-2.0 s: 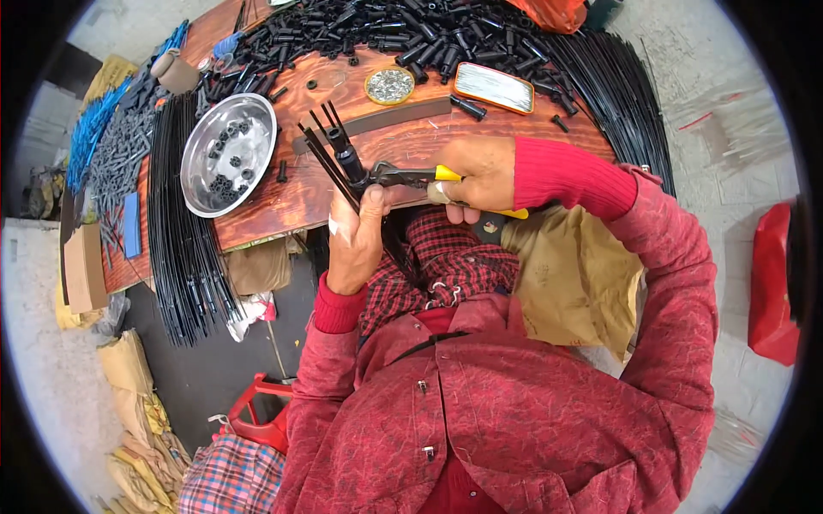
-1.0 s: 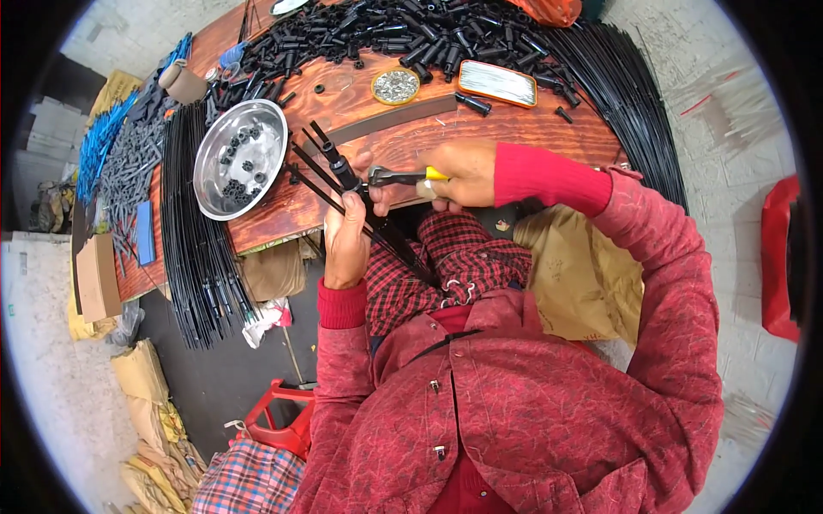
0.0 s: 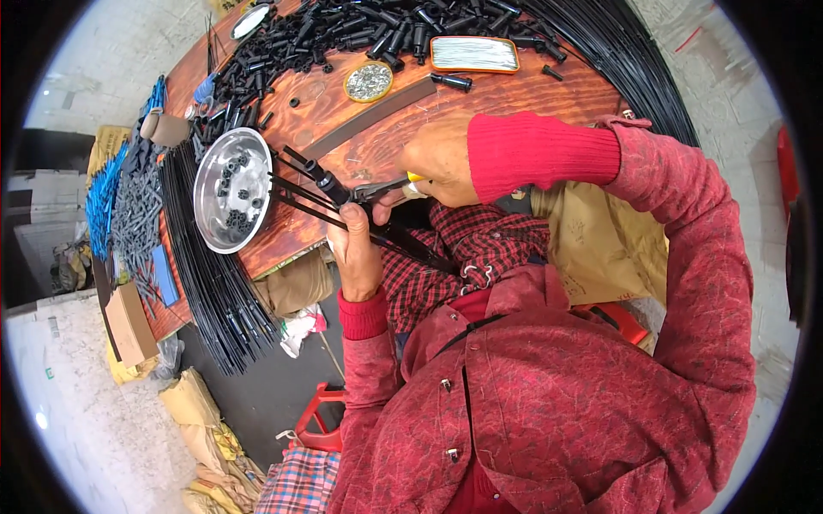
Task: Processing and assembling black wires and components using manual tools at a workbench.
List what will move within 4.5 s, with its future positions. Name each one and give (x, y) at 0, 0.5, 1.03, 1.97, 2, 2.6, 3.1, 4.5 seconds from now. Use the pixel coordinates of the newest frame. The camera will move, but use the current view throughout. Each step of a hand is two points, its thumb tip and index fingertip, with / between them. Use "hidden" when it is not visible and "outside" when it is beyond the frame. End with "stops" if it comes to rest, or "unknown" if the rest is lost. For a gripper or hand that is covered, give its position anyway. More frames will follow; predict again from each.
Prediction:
yellow-handled pliers: (417, 181) (436, 191) (430, 198) (434, 218) (435, 217) (447, 220) (434, 220) (412, 243)
bundle of black umbrella ribs: (364, 218) (368, 223) (368, 230) (366, 240) (366, 240) (374, 243) (371, 245) (358, 248)
left hand: (345, 202)/(363, 187) (343, 210)/(368, 183) (347, 220)/(363, 203) (338, 237)/(354, 200) (338, 237)/(354, 199) (361, 245)/(364, 207) (365, 246)/(365, 210) (340, 246)/(349, 209)
right hand: (421, 187)/(426, 173) (427, 205)/(446, 217) (422, 209)/(446, 219) (429, 231)/(438, 243) (429, 230)/(439, 242) (447, 237)/(453, 244) (445, 228)/(463, 232) (410, 248)/(430, 240)

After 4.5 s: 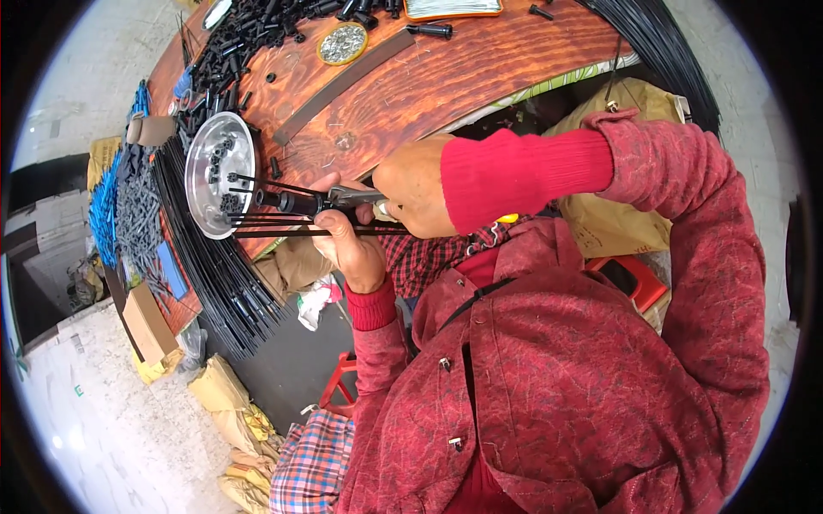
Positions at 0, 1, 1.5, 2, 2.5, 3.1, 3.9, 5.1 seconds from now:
yellow-handled pliers: (399, 203) (408, 194) (427, 98) (447, 80) stops
bundle of black umbrella ribs: (341, 216) (344, 215) (330, 210) (257, 316) (256, 319) (492, 227) (463, 127) (371, 187)
left hand: (318, 216)/(329, 176) (323, 216)/(338, 180) (294, 202)/(317, 161) (159, 398)/(158, 339) (156, 363)/(162, 325) (291, 251)/(318, 231) (474, 219)/(479, 208) (321, 192)/(286, 144)
right hand: (398, 209)/(420, 198) (402, 209)/(429, 210) (420, 114)/(430, 90) (459, 162)/(452, 153) (471, 179)/(476, 175) (606, 263)/(588, 166) (404, 145)/(401, 159) (382, 210)/(378, 200)

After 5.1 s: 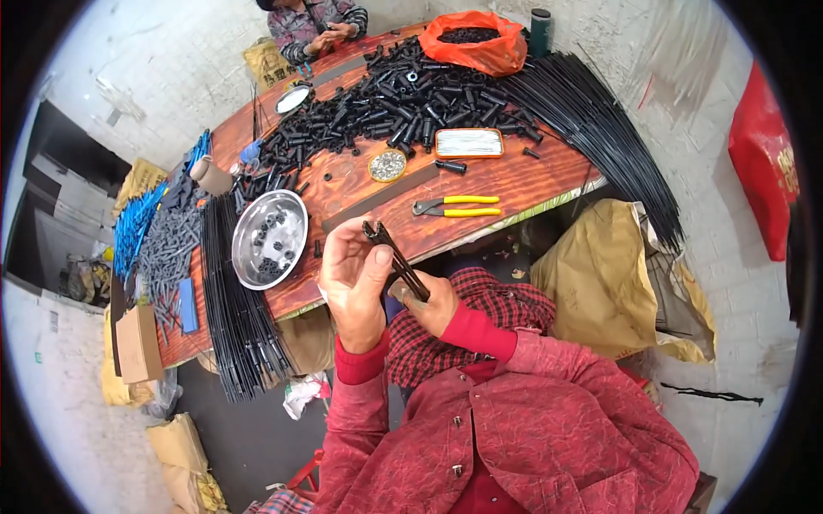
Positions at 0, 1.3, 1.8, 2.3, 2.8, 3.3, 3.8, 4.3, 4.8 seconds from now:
bundle of black umbrella ribs: (401, 266) (408, 238) (424, 251) (424, 258) (430, 259) (424, 278) (399, 276) (396, 266) (395, 266)
left hand: (382, 249)/(363, 218) (396, 228)/(370, 188) (402, 219)/(382, 180) (391, 227)/(380, 205) (403, 243)/(386, 231) (418, 264)/(402, 251) (332, 248)/(323, 216) (276, 229)/(275, 223) (324, 209)/(335, 192)
right hand: (401, 292)/(398, 285) (411, 208)/(394, 204) (415, 193)/(394, 194) (414, 197)/(399, 206) (423, 248)/(412, 234) (428, 263)/(420, 249) (414, 246)/(395, 241) (400, 239)/(393, 237) (380, 242)/(367, 234)

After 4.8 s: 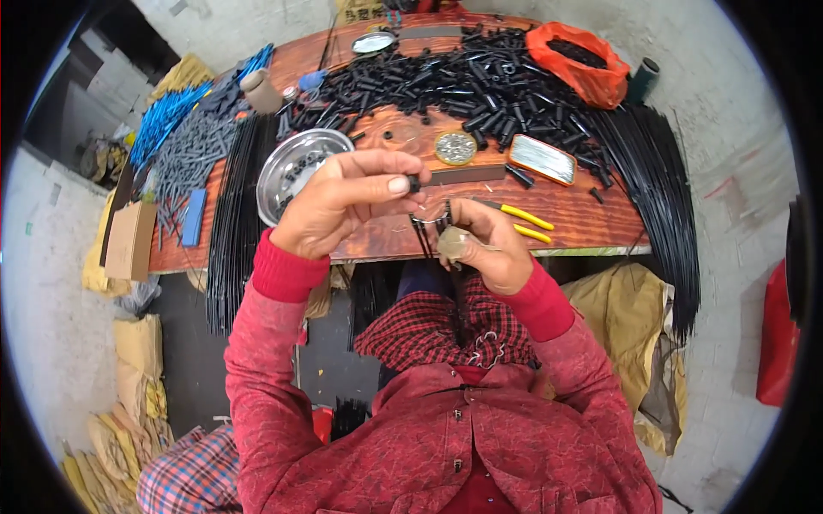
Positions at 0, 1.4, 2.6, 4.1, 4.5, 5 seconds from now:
bundle of black umbrella ribs: (450, 270) (425, 271) (442, 263) (442, 261) (447, 260) (455, 266)
small black notched plastic ring: (411, 184) (392, 217) (415, 209) (420, 210) (426, 208) (433, 207)
left hand: (397, 180)/(414, 165) (367, 220)/(389, 199) (396, 209)/(411, 185) (403, 201)/(407, 186) (409, 202)/(408, 191) (409, 211)/(416, 182)
right hand: (448, 242)/(429, 222) (420, 262)/(408, 248) (432, 247)/(419, 227) (433, 245)/(417, 222) (442, 237)/(423, 228) (454, 228)/(434, 225)

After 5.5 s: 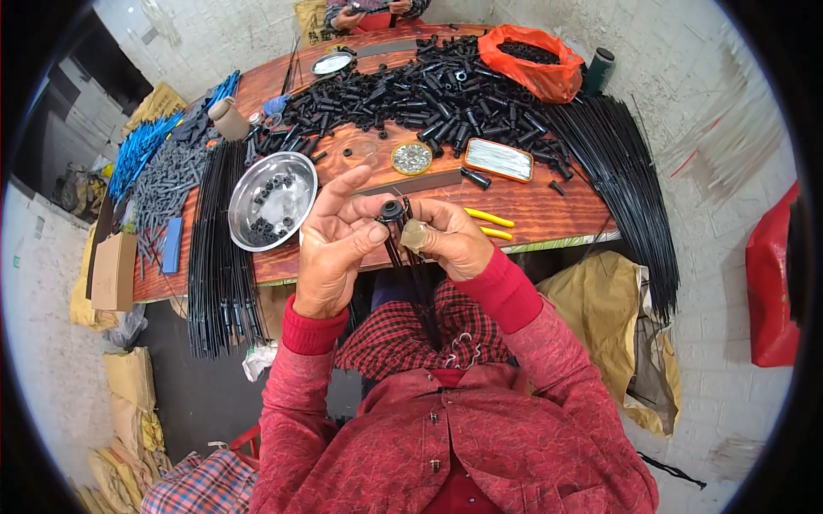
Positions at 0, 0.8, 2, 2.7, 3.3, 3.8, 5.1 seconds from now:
yellow-handled pliers: (473, 221) (473, 221) (473, 221) (473, 221) (473, 221) (473, 221) (479, 183)
bundle of black umbrella ribs: (414, 272) (420, 278) (394, 258) (387, 257) (390, 254) (416, 270) (406, 264)
small black notched plastic ring: (392, 209) (398, 219) (363, 203) (357, 202) (365, 203) (416, 195) (382, 188)
left hand: (383, 232)/(366, 171) (387, 235)/(379, 190) (368, 220)/(367, 194) (369, 216)/(371, 183) (375, 218)/(377, 175) (427, 204)/(423, 164) (384, 192)/(402, 168)
right hand: (406, 228)/(390, 223) (416, 241)/(397, 233) (383, 235)/(388, 226) (374, 236)/(389, 226) (389, 239)/(401, 213) (452, 205)/(445, 182) (494, 200)/(484, 215)

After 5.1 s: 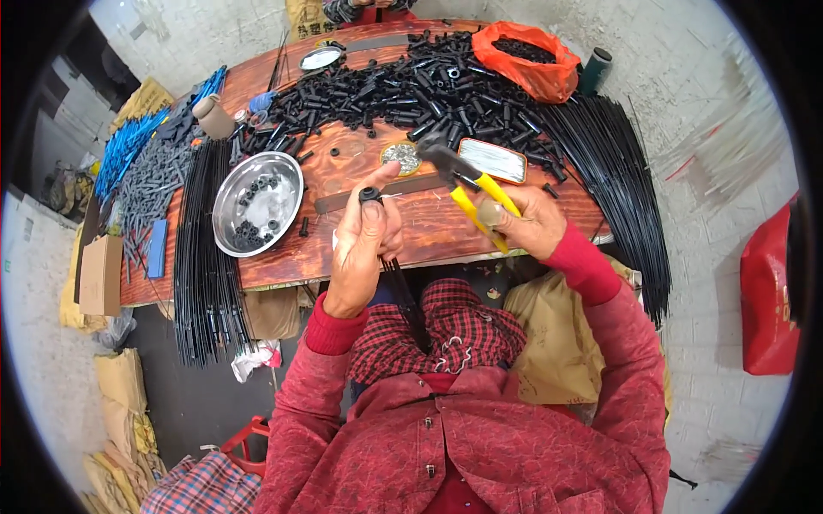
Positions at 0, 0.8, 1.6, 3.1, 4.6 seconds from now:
yellow-handled pliers: (473, 190) (465, 171) (461, 176) (475, 227) (457, 274)
bundle of black umbrella ribs: (396, 276) (397, 279) (400, 281) (373, 297) (405, 292)
small black notched plastic ring: (370, 197) (372, 199) (376, 203) (383, 206) (382, 221)
left hand: (373, 201)/(392, 174) (390, 205)/(392, 170) (394, 211)/(399, 175) (391, 217)/(416, 191) (365, 231)/(417, 211)
right hand: (488, 208)/(477, 222) (519, 165)/(494, 138) (503, 171)/(489, 150) (494, 246)/(494, 215) (487, 252)/(462, 328)

